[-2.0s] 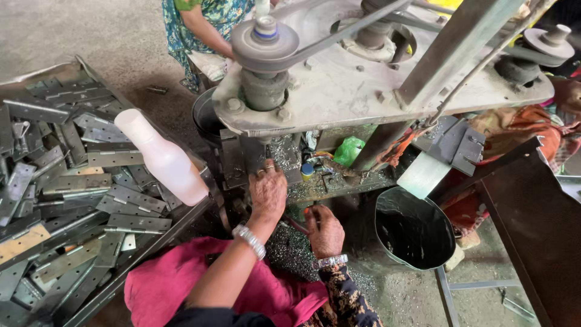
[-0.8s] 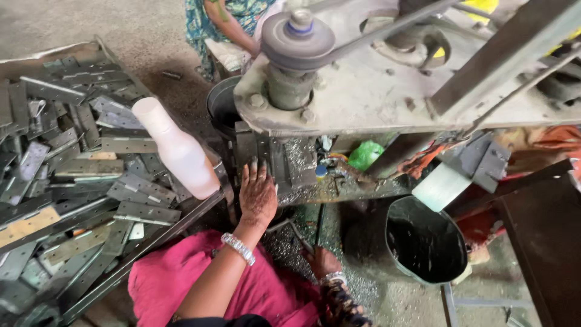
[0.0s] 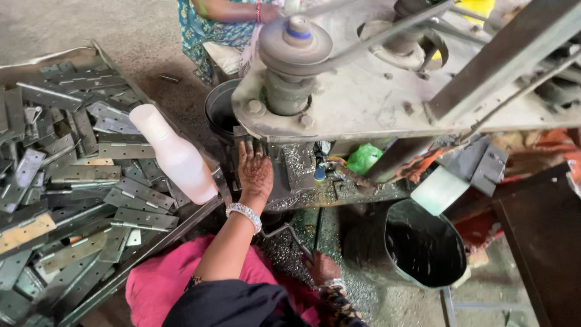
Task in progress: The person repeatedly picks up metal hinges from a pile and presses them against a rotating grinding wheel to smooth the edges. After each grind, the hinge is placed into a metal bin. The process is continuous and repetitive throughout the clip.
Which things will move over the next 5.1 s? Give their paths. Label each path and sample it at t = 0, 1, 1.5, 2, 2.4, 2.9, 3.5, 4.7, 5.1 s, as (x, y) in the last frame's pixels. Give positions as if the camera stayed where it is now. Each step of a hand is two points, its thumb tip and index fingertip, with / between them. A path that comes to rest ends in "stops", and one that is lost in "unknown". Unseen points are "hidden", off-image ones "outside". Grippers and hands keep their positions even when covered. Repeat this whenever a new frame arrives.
bent metal lever handle: (299, 242) (301, 229) (297, 224) (295, 225) (298, 226) (297, 248) (297, 243) (298, 240) (295, 234)
steel hinge: (257, 145) (267, 158) (267, 158) (267, 158) hidden hidden hidden hidden hidden
steel hinge: (145, 220) (150, 225) (146, 222) (264, 188) (275, 186) (268, 182) (265, 174) (261, 153) (268, 169)
left hand: (269, 157)/(266, 142) (158, 225)/(164, 206) (157, 225)/(161, 211) (258, 188)/(260, 176) (283, 204)/(272, 191) (276, 200)/(267, 192) (270, 202)/(264, 188) (264, 175)/(260, 165) (279, 201)/(282, 192)
right hand: (301, 254)/(313, 258) (312, 235)/(320, 231) (308, 236)/(316, 229) (305, 237)/(314, 227) (304, 238)/(314, 229) (301, 257)/(314, 262) (302, 260)/(312, 268) (301, 255)/(316, 259) (298, 245)/(313, 243)

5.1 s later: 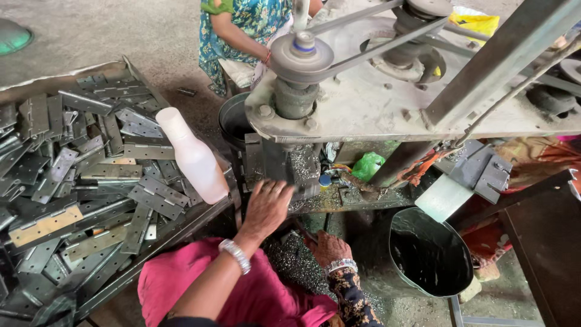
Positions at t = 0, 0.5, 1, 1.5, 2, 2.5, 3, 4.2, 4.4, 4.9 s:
bent metal lever handle: (302, 231) (306, 232) (309, 236) (309, 240) (307, 238) (312, 241) (304, 211) (302, 217) (304, 217) (309, 235)
steel hinge: (276, 166) (281, 188) (280, 163) (276, 162) (273, 152) (273, 154) (275, 151) (275, 151) hidden hidden
steel hinge: (158, 197) (158, 197) (158, 197) (158, 197) (158, 197) (158, 197) (169, 196) (276, 182) (277, 174) (277, 160)
left hand: (286, 198)/(289, 189) (293, 211)/(277, 189) (287, 196)/(279, 185) (281, 188)/(278, 177) (277, 178)/(273, 167) (285, 170)/(278, 158) (177, 192)/(186, 179) (287, 209)/(289, 193) (292, 204)/(286, 188) (287, 193)/(280, 183)
right hand: (305, 240)/(320, 240) (306, 239)/(320, 235) (307, 250)/(318, 256) (308, 252)/(320, 255) (312, 250)/(323, 254) (315, 250)/(326, 252) (314, 198)/(322, 196) (311, 216)/(319, 216) (312, 217)/(321, 214) (310, 249)/(321, 253)

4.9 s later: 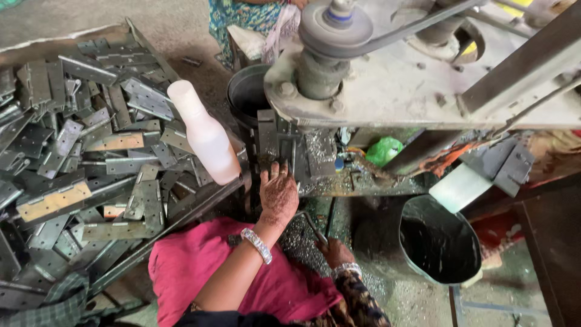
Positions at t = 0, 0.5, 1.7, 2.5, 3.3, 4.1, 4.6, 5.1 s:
bent metal lever handle: (314, 229) (314, 232) (313, 235) (311, 226) (313, 231) (312, 235) (309, 240) (315, 225)
steel hinge: (290, 156) (284, 157) (283, 146) (289, 157) (285, 165) (284, 147) (278, 156) (285, 145)
steel hinge: (178, 137) (178, 137) (178, 137) (178, 137) (178, 137) (178, 137) (178, 137) (158, 158)
left hand: (294, 188)/(287, 177) (294, 181)/(287, 170) (287, 159)/(283, 148) (301, 173)/(295, 174) (291, 187)/(284, 175) (289, 169)/(287, 163) (281, 180)/(276, 164) (184, 158)/(186, 143)
right hand: (315, 244)/(325, 247) (318, 239)/(327, 244) (314, 247)/(326, 252) (314, 233)/(327, 231) (317, 242)/(327, 245) (310, 251)/(321, 258) (313, 250)/(323, 250) (329, 215)/(336, 213)

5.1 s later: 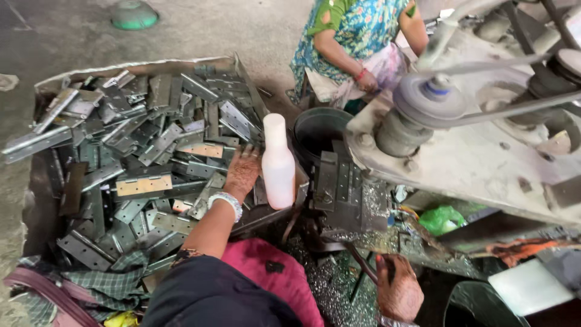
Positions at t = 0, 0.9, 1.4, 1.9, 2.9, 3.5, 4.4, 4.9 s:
bent metal lever handle: (361, 263) (359, 247) (358, 248) (352, 275) (350, 274) (353, 261) stops
steel hinge: (243, 158) (337, 207) (351, 197) (353, 195) (348, 180) (345, 191) stops
left hand: (256, 164)/(261, 151) (314, 204)/(322, 190) (351, 222)/(341, 213) (352, 221)/(344, 205) (338, 207)/(340, 196) (349, 213)/(340, 192) (348, 224)/(338, 215) (342, 218)/(339, 208)
right hand: (379, 257)/(385, 258) (374, 250)/(380, 252) (371, 254)/(378, 252) (349, 289)/(359, 292) (348, 283)/(358, 293) (356, 272)/(371, 272) (354, 273)/(367, 277) (352, 280)/(363, 287)

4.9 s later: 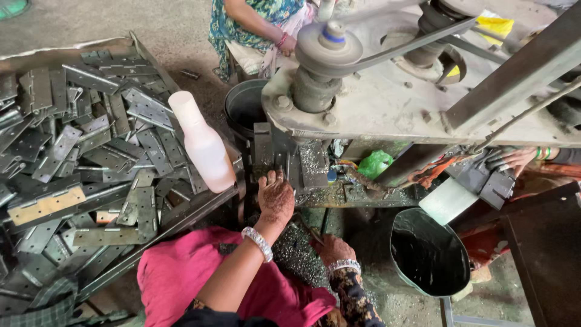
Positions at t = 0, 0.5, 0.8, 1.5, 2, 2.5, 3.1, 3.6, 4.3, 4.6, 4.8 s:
bent metal lever handle: (310, 229) (308, 228) (308, 237) (309, 242) (312, 233) (309, 224) (308, 224) (308, 224) (306, 233) (306, 236) (306, 241)
steel hinge: (284, 168) (284, 157) (283, 159) (283, 146) (282, 145) (282, 145) (282, 145) hidden hidden hidden hidden
steel hinge: (146, 213) (146, 213) (146, 213) (146, 213) (127, 220) (162, 198) (296, 219) (290, 177) (282, 167) (281, 161) (283, 156)
left hand: (287, 191)/(283, 183) (287, 190)/(283, 186) (285, 191)/(284, 185) (286, 161)/(285, 156) (146, 200)/(132, 192) (165, 218)/(165, 205) (282, 220)/(292, 204) (299, 197)/(290, 177) (289, 188)/(282, 181) (285, 186)/(282, 179) (288, 177)/(284, 163)
right hand: (311, 245)/(322, 248) (313, 242)/(323, 246) (311, 252)/(321, 256) (309, 250)/(317, 253) (312, 245)/(325, 246) (314, 236)/(325, 227) (314, 218)/(306, 213) (314, 240)/(321, 230) (312, 248)/(326, 256) (316, 251)/(326, 256) (309, 252)/(319, 257)

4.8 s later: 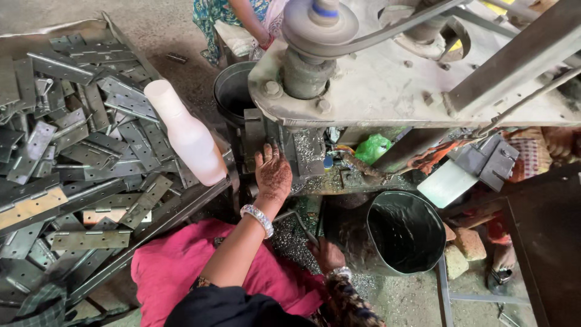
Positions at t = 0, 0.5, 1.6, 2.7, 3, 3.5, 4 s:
bent metal lever handle: (304, 229) (306, 232) (305, 214) (305, 212) (306, 223) (307, 218) (311, 217)
steel hinge: (276, 144) (275, 136) (280, 155) (280, 138) (275, 135) (273, 129) (280, 135)
steel hinge: (146, 202) (146, 202) (146, 202) (146, 202) (146, 202) (146, 202) (123, 209)
left hand: (283, 165)/(279, 150) (279, 151)/(276, 142) (288, 183)/(277, 167) (286, 160)/(278, 150) (279, 162)/(276, 154) (281, 147)/(275, 139) (189, 195)/(181, 185)
right hand: (307, 240)/(318, 244) (306, 246)/(316, 243) (306, 228)/(321, 227) (314, 232)/(324, 235) (308, 237)/(320, 242) (316, 234)/(325, 234) (315, 231)/(328, 232)

